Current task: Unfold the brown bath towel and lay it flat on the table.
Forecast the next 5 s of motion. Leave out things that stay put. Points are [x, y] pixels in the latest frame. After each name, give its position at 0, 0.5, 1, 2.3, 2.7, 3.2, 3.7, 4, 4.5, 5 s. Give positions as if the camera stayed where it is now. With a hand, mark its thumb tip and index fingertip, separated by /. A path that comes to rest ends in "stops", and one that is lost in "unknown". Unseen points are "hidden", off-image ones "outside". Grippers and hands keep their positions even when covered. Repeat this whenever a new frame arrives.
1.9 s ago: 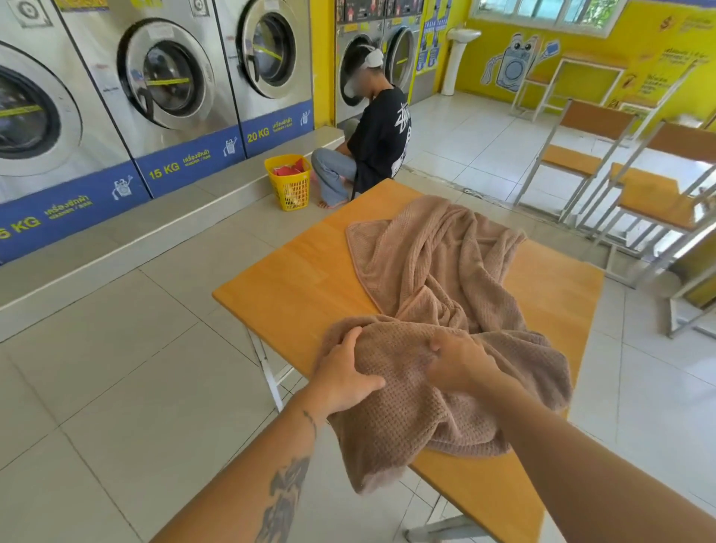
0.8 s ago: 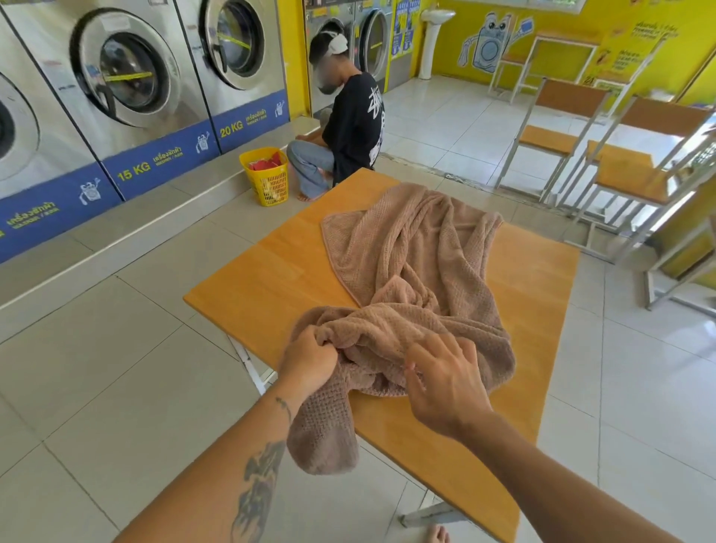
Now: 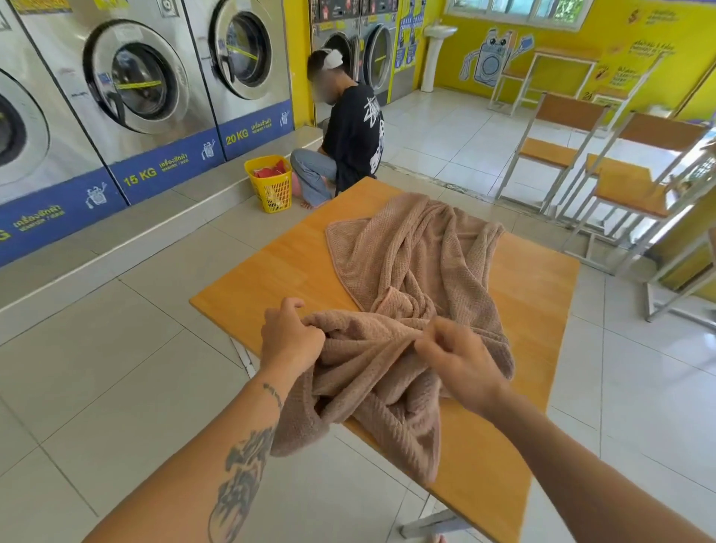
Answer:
brown bath towel: [408, 313] [411, 319] [413, 322] [403, 327] [407, 322] [417, 341] [391, 314] [381, 320] [384, 315] [340, 299]
left hand: [306, 331]/[307, 305] [401, 412]/[387, 397] [390, 376]/[378, 384] [389, 449]/[401, 438] [377, 382]/[382, 363] [373, 359]/[388, 333] [288, 274]/[288, 256] [310, 334]/[317, 307] [353, 318]/[365, 317] [455, 313]/[467, 311]
right hand: [420, 343]/[429, 355] [415, 380]/[415, 375] [411, 450]/[413, 408] [487, 486]/[462, 451] [460, 434]/[461, 392] [448, 380]/[443, 349] [415, 321]/[414, 302] [411, 363]/[412, 347] [432, 376]/[431, 359] [556, 351]/[544, 337]

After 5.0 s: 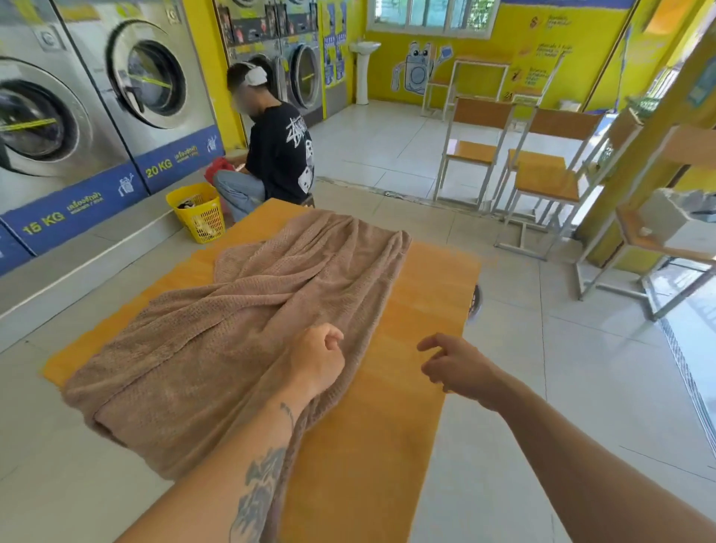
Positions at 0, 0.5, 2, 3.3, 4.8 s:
brown bath towel: [246, 330] [246, 330] [246, 330] [317, 357] [299, 340]
left hand: [330, 342]/[345, 338] [430, 312]/[440, 304] [439, 200]/[438, 197] [394, 235]/[376, 236] [381, 223]/[368, 227]
right hand: [429, 369]/[419, 354] [575, 318]/[552, 306] [441, 187]/[431, 190] [333, 211]/[323, 212] [329, 195]/[308, 196]

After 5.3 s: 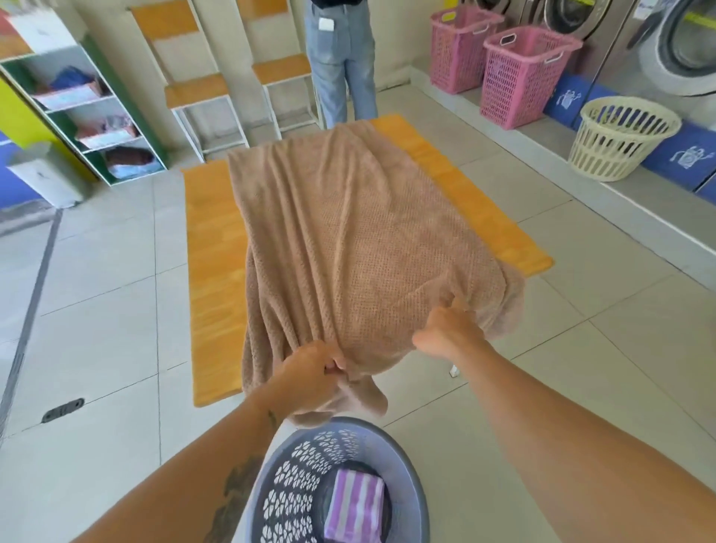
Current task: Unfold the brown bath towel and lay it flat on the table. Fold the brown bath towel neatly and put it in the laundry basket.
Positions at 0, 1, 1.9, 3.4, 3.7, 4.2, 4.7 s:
brown bath towel: [352, 252] [241, 227] [197, 201] [213, 172] [191, 158] [138, 141] [172, 156]
left hand: [328, 368]/[345, 371] [248, 307]/[259, 298] [195, 274]/[210, 281] [209, 197]/[211, 189] [195, 189]/[206, 178] [181, 206]/[201, 210] [182, 218]/[200, 223]
right hand: [422, 338]/[439, 307] [256, 372]/[246, 373] [217, 320]/[238, 300] [227, 246]/[224, 251] [245, 248]/[235, 253] [186, 255]/[210, 246] [199, 264]/[219, 254]

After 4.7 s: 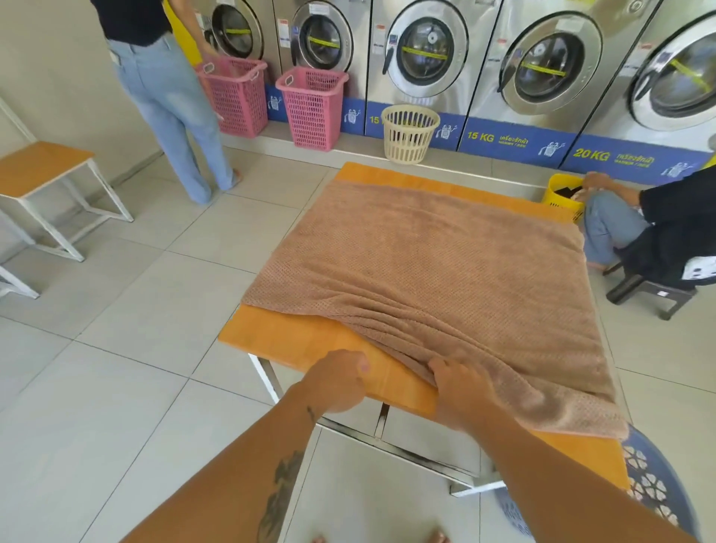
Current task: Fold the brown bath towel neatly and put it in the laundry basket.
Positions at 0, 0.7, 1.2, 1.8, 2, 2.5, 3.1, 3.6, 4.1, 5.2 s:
brown bath towel: [442, 286] [484, 260] [467, 267] [405, 274] [393, 267] [402, 262] [378, 256] [345, 272] [364, 277] [375, 234]
left hand: [355, 375]/[367, 365] [408, 310]/[399, 288] [303, 333]/[318, 327] [288, 295]/[287, 298] [279, 293]/[278, 296] [226, 276]/[236, 276] [179, 268]/[196, 266] [158, 338]/[168, 340] [243, 287]/[255, 291] [330, 194]/[341, 180]
right hand: [441, 396]/[433, 371] [481, 322]/[467, 315] [452, 323]/[464, 337] [340, 350]/[345, 335] [310, 307]/[310, 316] [335, 292]/[330, 301] [328, 311]/[316, 313] [309, 358]/[306, 349] [319, 352]/[317, 331] [312, 217]/[336, 210]

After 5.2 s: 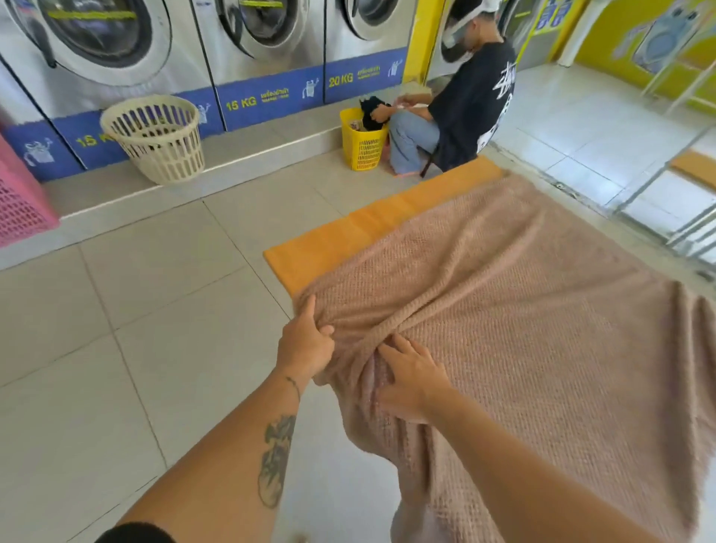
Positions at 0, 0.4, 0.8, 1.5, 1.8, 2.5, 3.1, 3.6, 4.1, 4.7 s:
brown bath towel: [515, 341] [509, 332] [445, 294] [443, 306] [440, 329] [472, 376] [537, 399] [623, 449] [615, 502] [642, 524]
left hand: [326, 325]/[308, 292] [282, 297]/[271, 253] [254, 269]/[257, 237] [256, 278]/[261, 261] [291, 357]/[309, 345] outside outside outside outside outside
right hand: [381, 388]/[377, 342] [401, 378]/[411, 331] [358, 325]/[377, 286] [377, 394]/[401, 359] [425, 526]/[428, 471] outside outside outside outside outside

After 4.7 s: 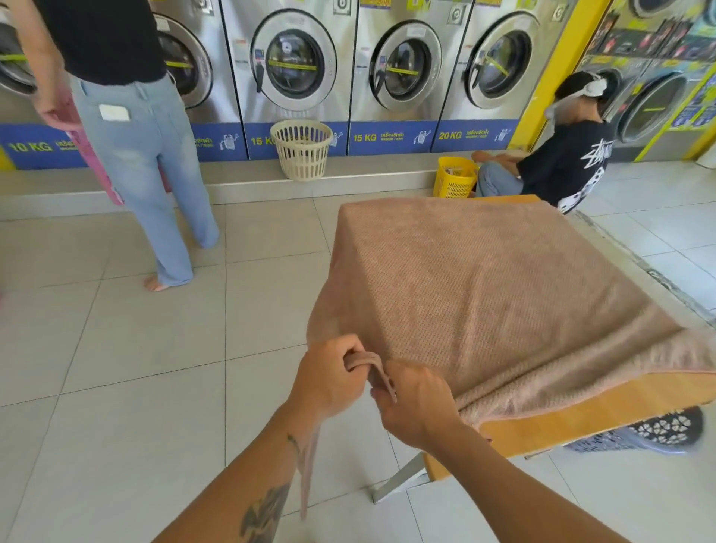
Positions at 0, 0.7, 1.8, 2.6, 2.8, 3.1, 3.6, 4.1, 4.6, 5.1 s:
brown bath towel: [475, 302] [488, 294] [516, 296] [579, 302] [572, 299] [571, 293] [515, 280] [522, 271] [590, 254] [562, 265]
left hand: [362, 359]/[361, 366] [370, 313]/[373, 315] [425, 233]/[436, 241] [465, 243]/[474, 257] [522, 211]/[524, 221] [551, 219]/[551, 229] [418, 241]/[425, 238] [433, 157]/[435, 153] [566, 156]/[571, 162] [526, 214]/[531, 216]
right hand: [375, 378]/[390, 387] [392, 317]/[400, 329] [466, 283]/[468, 272] [694, 244]/[687, 243] [655, 283]/[656, 292] [603, 258]/[600, 223] [557, 187]/[559, 202] [592, 222]/[600, 236] [654, 223]/[652, 239] [614, 242]/[607, 249]

